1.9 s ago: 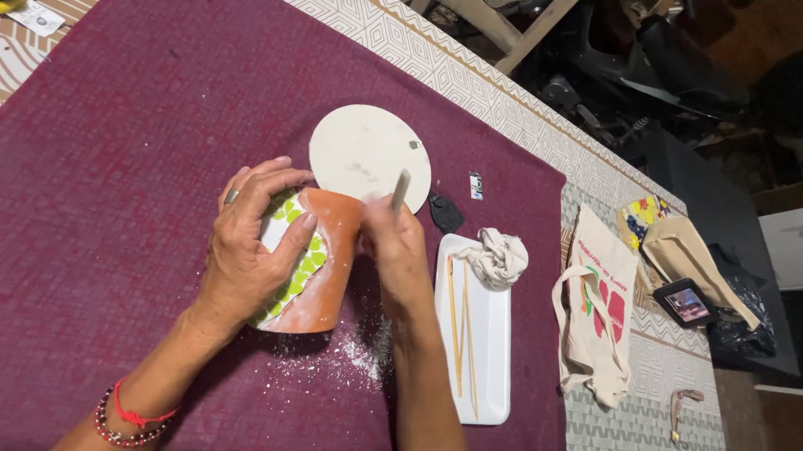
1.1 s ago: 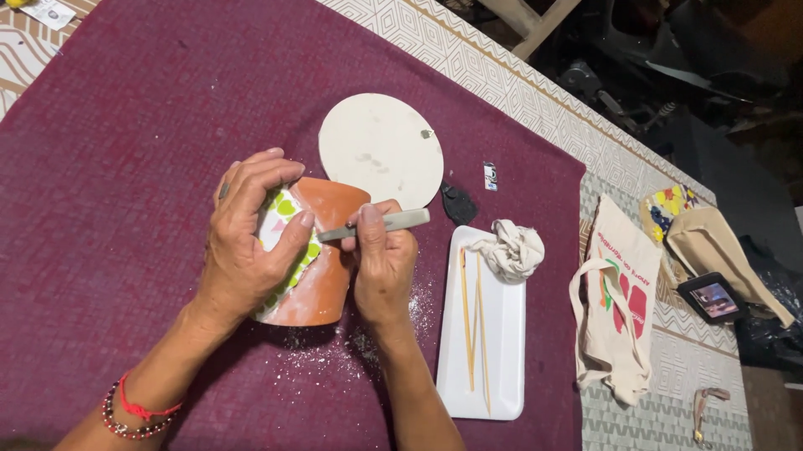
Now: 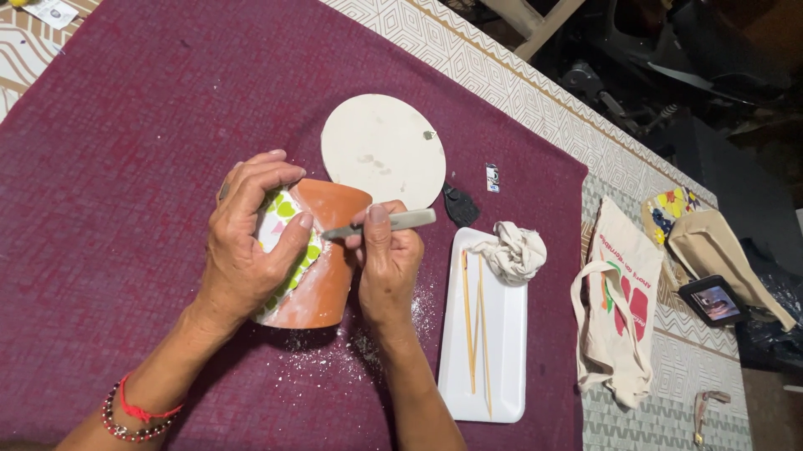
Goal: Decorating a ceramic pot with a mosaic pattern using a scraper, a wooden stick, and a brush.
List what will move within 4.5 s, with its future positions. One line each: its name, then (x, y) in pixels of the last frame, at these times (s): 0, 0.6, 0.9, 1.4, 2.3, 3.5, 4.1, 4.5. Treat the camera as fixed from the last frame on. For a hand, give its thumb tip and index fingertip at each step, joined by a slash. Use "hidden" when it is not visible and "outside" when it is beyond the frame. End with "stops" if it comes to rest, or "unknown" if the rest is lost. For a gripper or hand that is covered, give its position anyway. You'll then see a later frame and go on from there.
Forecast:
flat metal scraper: (380, 224) (376, 227) (377, 226) (377, 224) (377, 224) (383, 229) (371, 259) (371, 269)
left hand: (312, 215)/(297, 178) (311, 215)/(297, 177) (310, 216)/(296, 177) (309, 215)/(294, 178) (310, 217)/(295, 180) (308, 217)/(294, 180) (326, 227)/(309, 171) (323, 220)/(314, 175)
right hand: (378, 209)/(351, 222) (372, 209)/(347, 223) (371, 208)/(348, 227) (372, 210)/(347, 225) (373, 207)/(348, 225) (380, 212)/(357, 226) (358, 249)/(340, 268) (358, 262)/(342, 286)

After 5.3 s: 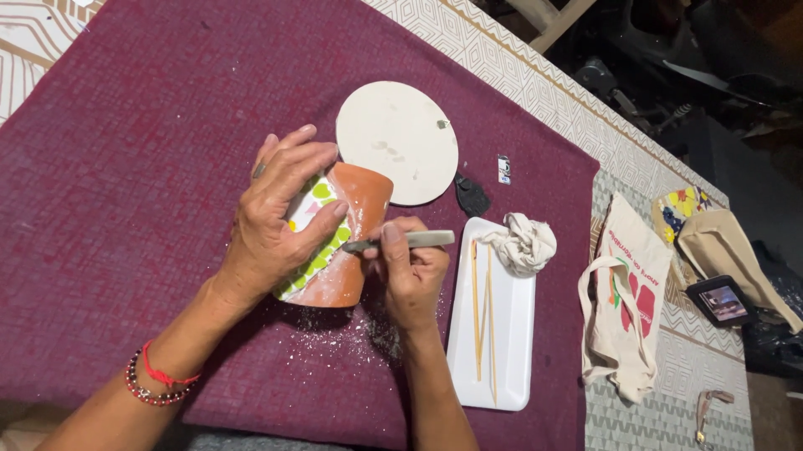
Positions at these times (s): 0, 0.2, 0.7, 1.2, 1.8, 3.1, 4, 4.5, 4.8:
flat metal scraper: (398, 242) (398, 241) (396, 243) (383, 254) (382, 263) (330, 304) (347, 284) (347, 292) (360, 283)
right hand: (389, 229)/(371, 237) (389, 230)/(370, 235) (385, 232)/(366, 243) (366, 245)/(353, 256) (366, 253)/(350, 267) (300, 292)/(297, 300) (324, 272)/(316, 287) (322, 280)/(314, 294) (334, 273)/(323, 286)

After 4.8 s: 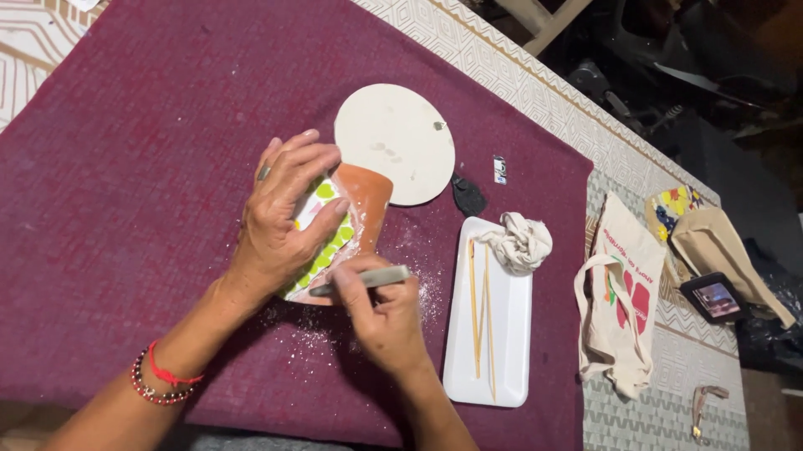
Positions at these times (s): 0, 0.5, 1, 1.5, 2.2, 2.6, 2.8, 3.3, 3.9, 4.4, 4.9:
flat metal scraper: (360, 282) (410, 244) (395, 246) (381, 258) (387, 257) (409, 231) (394, 225) stops
left hand: (342, 200)/(338, 158) (339, 193)/(341, 158) (339, 195)/(341, 161) (337, 196)/(339, 160) (314, 183)/(336, 153) stops
right hand: (335, 272)/(324, 286) (397, 230)/(382, 237) (380, 236)/(363, 247) (362, 251)/(345, 262) (369, 249)/(354, 256) (404, 221)/(384, 223) (387, 219)/(366, 218) (385, 216)/(363, 223) (380, 220)/(363, 216) (376, 220)/(359, 216) (383, 217)/(363, 214)

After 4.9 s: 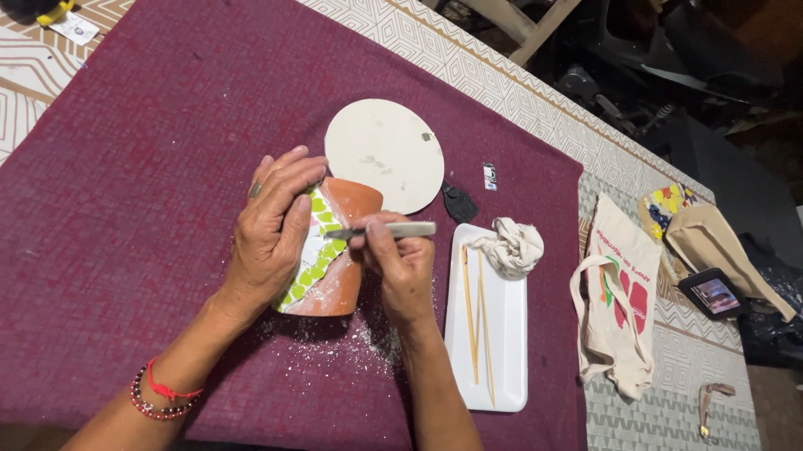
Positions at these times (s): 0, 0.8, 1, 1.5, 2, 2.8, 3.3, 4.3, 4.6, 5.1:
terracotta pot with flower mosaic: (317, 246) (360, 251) (366, 249) (370, 249) (373, 250) (375, 249) (373, 248) stops
flat metal scraper: (380, 231) (445, 253) (431, 267) (427, 264) (431, 265) (432, 273) (427, 273) (427, 272) (430, 277) (398, 308)
left hand: (306, 195)/(324, 168) (336, 234)/(343, 195) (348, 249)/(353, 204) (373, 303)/(364, 229) (386, 275)/(379, 204) (360, 261)/(347, 197) (346, 254)/(352, 202) (351, 261)/(347, 200) (349, 260)/(346, 200) (351, 262)/(353, 203)
right hand: (373, 225)/(353, 223) (447, 249)/(433, 229) (438, 259)/(414, 245) (428, 255)/(413, 250) (432, 256)/(414, 251) (439, 260)/(415, 270) (429, 261)/(406, 270) (430, 261)/(410, 270) (431, 265)/(408, 276) (384, 300)/(369, 307)

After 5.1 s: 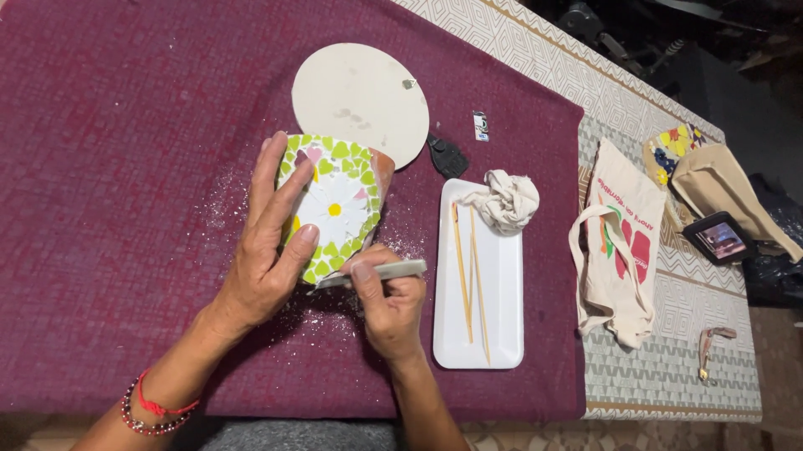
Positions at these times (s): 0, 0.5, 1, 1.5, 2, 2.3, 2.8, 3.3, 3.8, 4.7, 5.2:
flat metal scraper: (373, 274) (374, 274) (378, 272) (389, 268) (375, 278) (382, 268) (383, 263) (398, 258) (382, 271) (422, 197) (410, 195)
left hand: (312, 228)/(310, 161) (309, 227)/(307, 161) (313, 230)/(311, 165) (313, 230)/(309, 166) (314, 230)/(310, 166) (314, 231)/(310, 167) (314, 230)/(312, 167) (315, 230)/(311, 166) (317, 231)/(313, 169) (349, 296)/(337, 159) (347, 249)/(364, 205)
right hand: (356, 267)/(342, 275) (354, 267)/(343, 271) (361, 264)/(348, 271) (376, 259)/(360, 265) (358, 269)/(349, 275) (366, 260)/(356, 267) (369, 254)/(389, 252) (384, 247)/(401, 247) (366, 261)/(383, 264) (420, 191)/(416, 182) (407, 191)/(402, 178)

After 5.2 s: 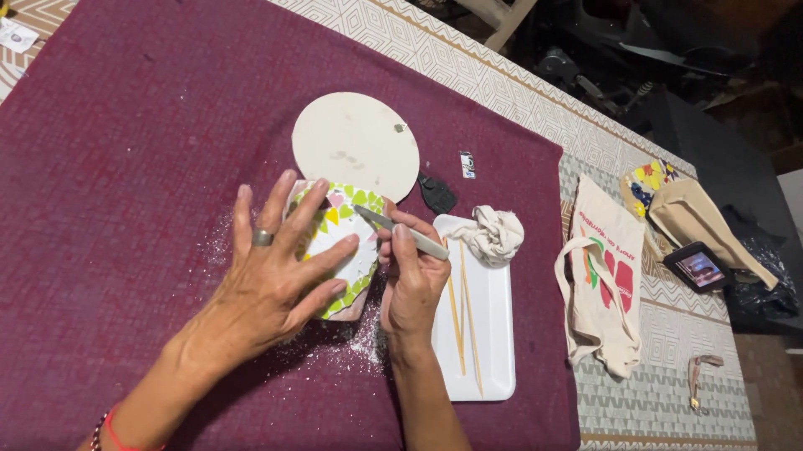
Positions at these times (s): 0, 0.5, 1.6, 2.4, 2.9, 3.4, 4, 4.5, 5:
thin wooden stick: (462, 308) (462, 308) (462, 308) (462, 308) (462, 308) (461, 305) (468, 306) (476, 284) (509, 271)
left hand: (343, 283)/(359, 242) (350, 291)/(363, 246) (356, 281)/(362, 226) (423, 304)/(437, 288) (435, 317)/(448, 301) (453, 324)/(457, 309) (433, 325)/(461, 313) (474, 322)/(479, 294) (383, 291)/(408, 285)
right hand: (399, 228)/(394, 216) (423, 239)/(403, 222) (406, 234)/(398, 223) (463, 311)/(462, 285) (458, 323)/(464, 306) (457, 332)/(465, 312) (461, 325)/(471, 316) (462, 310)/(478, 290) (410, 276)/(398, 265)

